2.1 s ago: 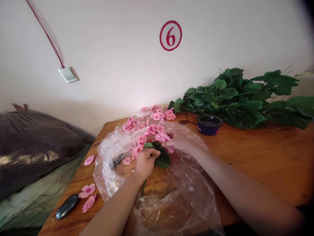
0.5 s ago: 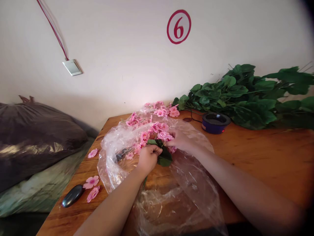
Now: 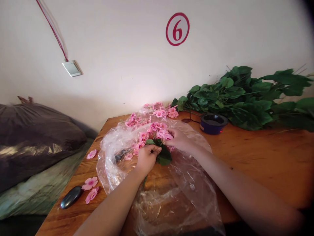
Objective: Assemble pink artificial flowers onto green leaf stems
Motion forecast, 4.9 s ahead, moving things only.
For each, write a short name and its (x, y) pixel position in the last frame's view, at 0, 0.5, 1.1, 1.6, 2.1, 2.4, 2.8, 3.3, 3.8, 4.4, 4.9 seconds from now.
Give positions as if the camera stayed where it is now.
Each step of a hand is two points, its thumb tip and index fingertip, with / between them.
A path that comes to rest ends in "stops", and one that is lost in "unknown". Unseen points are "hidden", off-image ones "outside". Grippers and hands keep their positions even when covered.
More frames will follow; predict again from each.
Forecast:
pink artificial flower bouquet with green leaves: (158, 142) (154, 135) (148, 129) (147, 127) (151, 120) (159, 112) (162, 106) (157, 113) (146, 122) (144, 126) (144, 128)
left hand: (160, 149)/(160, 154) (154, 141)/(155, 145) (142, 137)/(145, 140) (148, 138)/(147, 137) (147, 142)/(149, 138) (158, 148)/(162, 154) (159, 149)/(161, 158) (160, 148)/(161, 157) (151, 140)/(151, 136) (151, 139)/(150, 140) unknown
right hand: (164, 142)/(160, 132) (173, 124)/(173, 123) (153, 148)/(159, 156) (152, 151)/(151, 142) unknown

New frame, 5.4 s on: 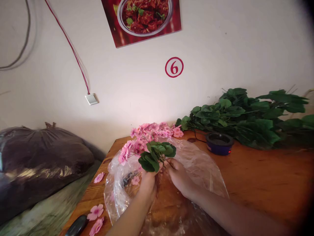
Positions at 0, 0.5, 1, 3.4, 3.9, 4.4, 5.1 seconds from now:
pink artificial flower bouquet with green leaves: (150, 149) (148, 149) (150, 148) (142, 144) (126, 142) (124, 113) hidden
left hand: (163, 164)/(157, 158) (166, 167)/(161, 162) (166, 168)/(162, 159) (161, 161)/(162, 162) (149, 156)/(151, 163) unknown
right hand: (165, 160)/(163, 166) (165, 161)/(165, 167) (165, 164)/(163, 166) (163, 164)/(162, 160) (163, 169)/(161, 175) (169, 154)/(173, 163) (172, 150)/(180, 158)

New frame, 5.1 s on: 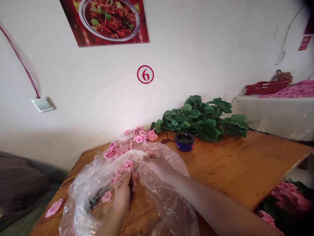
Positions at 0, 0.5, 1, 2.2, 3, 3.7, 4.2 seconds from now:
right hand: (142, 157)/(151, 164) (136, 167)/(146, 171) (130, 179)/(139, 185) (130, 197)/(145, 198) (210, 132)/(213, 132) (230, 126)/(229, 128) (224, 124)/(223, 125)

